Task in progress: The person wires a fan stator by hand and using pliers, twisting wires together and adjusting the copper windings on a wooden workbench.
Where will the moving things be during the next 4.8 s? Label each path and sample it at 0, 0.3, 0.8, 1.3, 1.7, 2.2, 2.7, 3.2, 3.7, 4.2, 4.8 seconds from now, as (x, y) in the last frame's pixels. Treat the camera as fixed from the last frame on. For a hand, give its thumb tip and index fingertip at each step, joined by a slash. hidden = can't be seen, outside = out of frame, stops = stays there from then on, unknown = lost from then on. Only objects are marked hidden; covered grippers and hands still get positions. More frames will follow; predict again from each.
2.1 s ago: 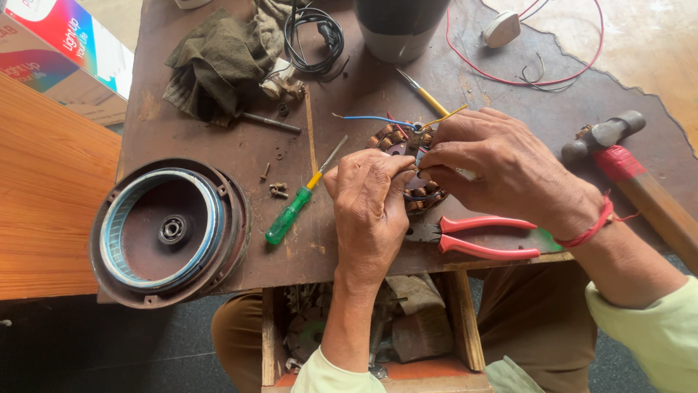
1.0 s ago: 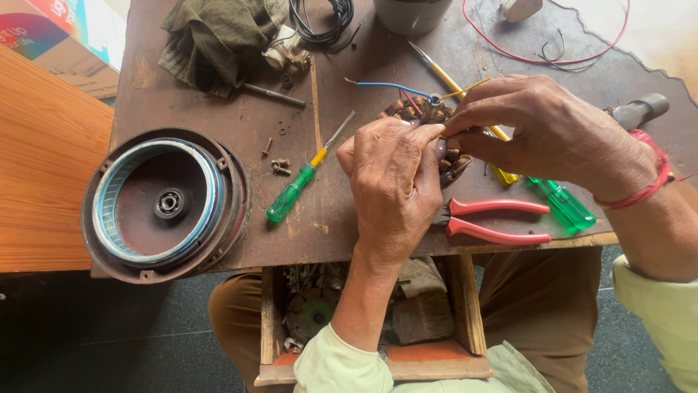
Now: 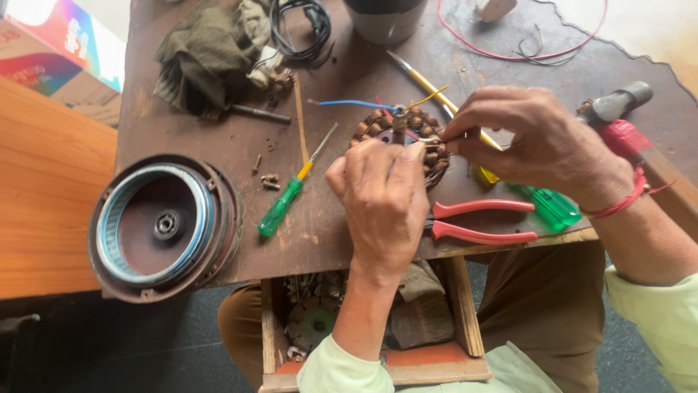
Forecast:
fan stator with copper windings and lead wires: (400, 151) (407, 145) (403, 144) (402, 146) (404, 148) (405, 148) (405, 149) (401, 147) (410, 149) (412, 153) (419, 150)
left hand: (421, 158)/(421, 143) (421, 157)/(419, 145) (421, 162)/(417, 151) (424, 160)/(424, 144) (424, 160)/(420, 144) (418, 164)/(425, 145) (418, 164)/(418, 148) (412, 169)/(426, 148) (425, 169)/(433, 147) (422, 165)/(429, 150) (428, 154)/(421, 141)
right hand: (450, 153)/(447, 134) (451, 155)/(448, 138) (441, 153)/(445, 140) (441, 155)/(442, 140) (444, 154)/(440, 142) (439, 155)/(443, 141) (439, 156)/(445, 143) (443, 157)/(447, 143) (455, 156)/(453, 143) (458, 157)/(459, 145) (443, 152)/(436, 145)

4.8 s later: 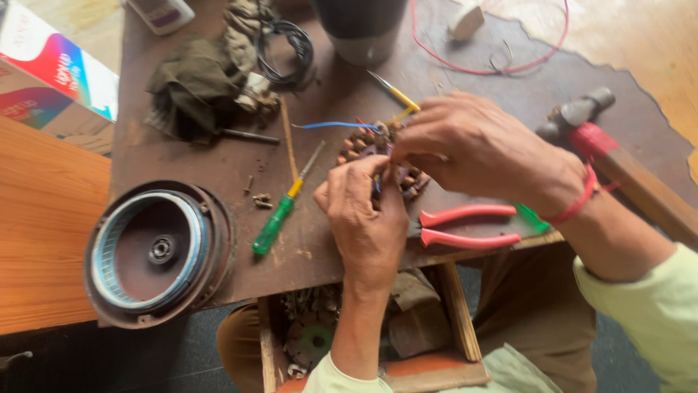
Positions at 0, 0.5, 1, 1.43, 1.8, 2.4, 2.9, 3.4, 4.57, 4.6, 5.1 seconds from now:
left hand: (393, 169)/(385, 158) (393, 166)/(380, 156) (397, 166)/(393, 154) (401, 165)/(399, 151) (402, 164)/(403, 150) (401, 165)/(399, 153) (397, 166)/(394, 156) (393, 164)/(392, 153) (397, 170)/(388, 160) stops
right hand: (406, 167)/(398, 160) (410, 173)/(396, 160) (413, 168)/(402, 154) (418, 166)/(407, 147) (415, 166)/(411, 146) (422, 171)/(411, 151) (422, 168)/(417, 153) (416, 168)/(413, 157) (412, 163)/(414, 138) (412, 163)/(414, 137) (408, 164)/(408, 142)

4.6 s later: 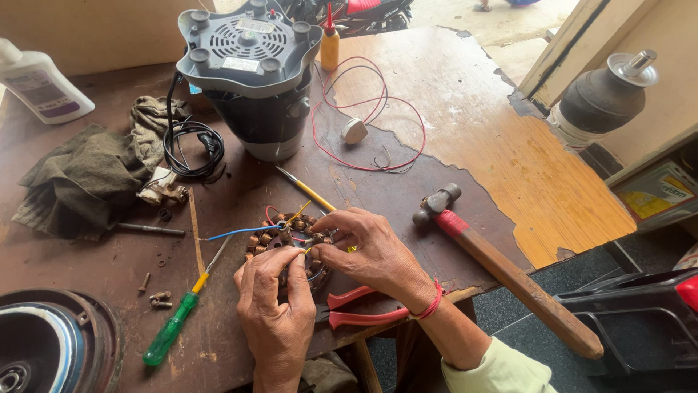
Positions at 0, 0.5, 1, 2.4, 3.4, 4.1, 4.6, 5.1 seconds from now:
fan stator with copper windings and lead wires: (289, 253) (283, 252) (276, 267) (280, 276) (284, 269) (290, 274) (281, 281) (284, 273)
left hand: (302, 260)/(294, 252) (295, 263)/(290, 251) (258, 280)/(251, 269) (284, 208)/(269, 176) (282, 246)/(267, 225) (296, 227)/(287, 217) (272, 204)/(264, 189) (296, 274)/(288, 215)
right hand: (315, 252)/(315, 229) (311, 254)/(310, 233) (312, 261)/(303, 246) (316, 258)/(309, 246) (294, 233)/(284, 211) (326, 267)/(302, 263) (320, 268)/(298, 263) (318, 279)/(302, 259)

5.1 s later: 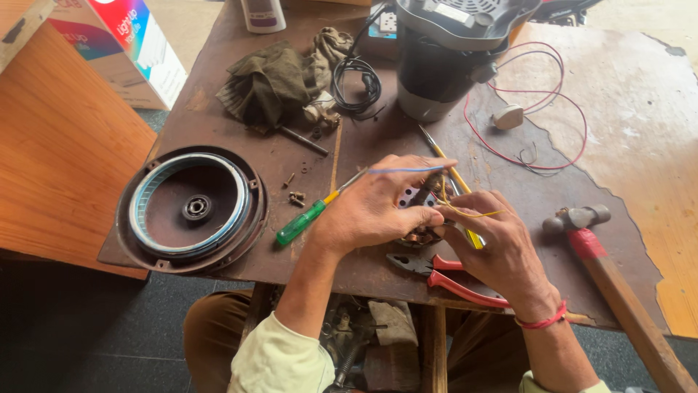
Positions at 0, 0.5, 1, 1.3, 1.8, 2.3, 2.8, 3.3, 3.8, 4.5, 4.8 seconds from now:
short red wire: hidden hidden hidden hidden hidden hidden hidden hidden hidden (473, 154) (509, 177)
left hand: (440, 213)/(452, 159) (459, 186)/(461, 169) (458, 181)/(456, 167) (446, 168)/(449, 155) (442, 164)/(449, 154) (448, 165)/(451, 151) (449, 170)/(451, 156) (439, 162)/(441, 154) (434, 158)/(440, 148) (442, 158)/(447, 140) (441, 153)/(449, 124)
right hand: (442, 231)/(438, 207) (445, 231)/(439, 216) (453, 221)/(447, 198) (449, 222)/(434, 204) (430, 218)/(435, 204) (460, 182)/(471, 162) (457, 141)/(461, 142) (454, 216)/(437, 203) (454, 208)/(445, 192) (462, 191)/(452, 180) (484, 195)/(478, 180)

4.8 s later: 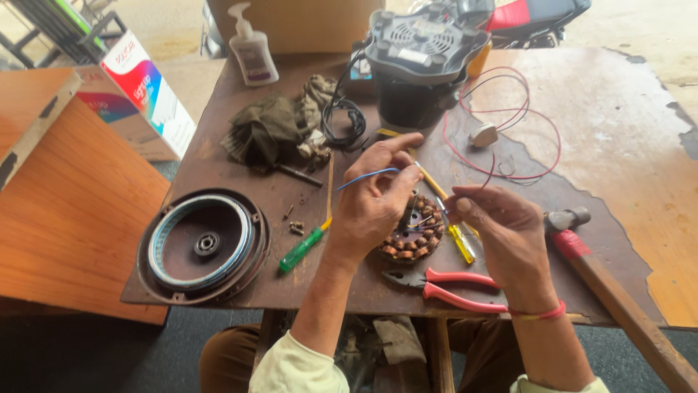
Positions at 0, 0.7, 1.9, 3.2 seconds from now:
short red wire: (483, 186) (483, 206) (444, 246) (418, 211)
left hand: (414, 170)/(418, 144) (404, 227)/(405, 218) (411, 242)/(416, 222) (423, 217)/(423, 204)
right hand: (463, 204)/(457, 191) (464, 220)/(467, 208) (470, 239)/(483, 219) (436, 210)/(433, 204)

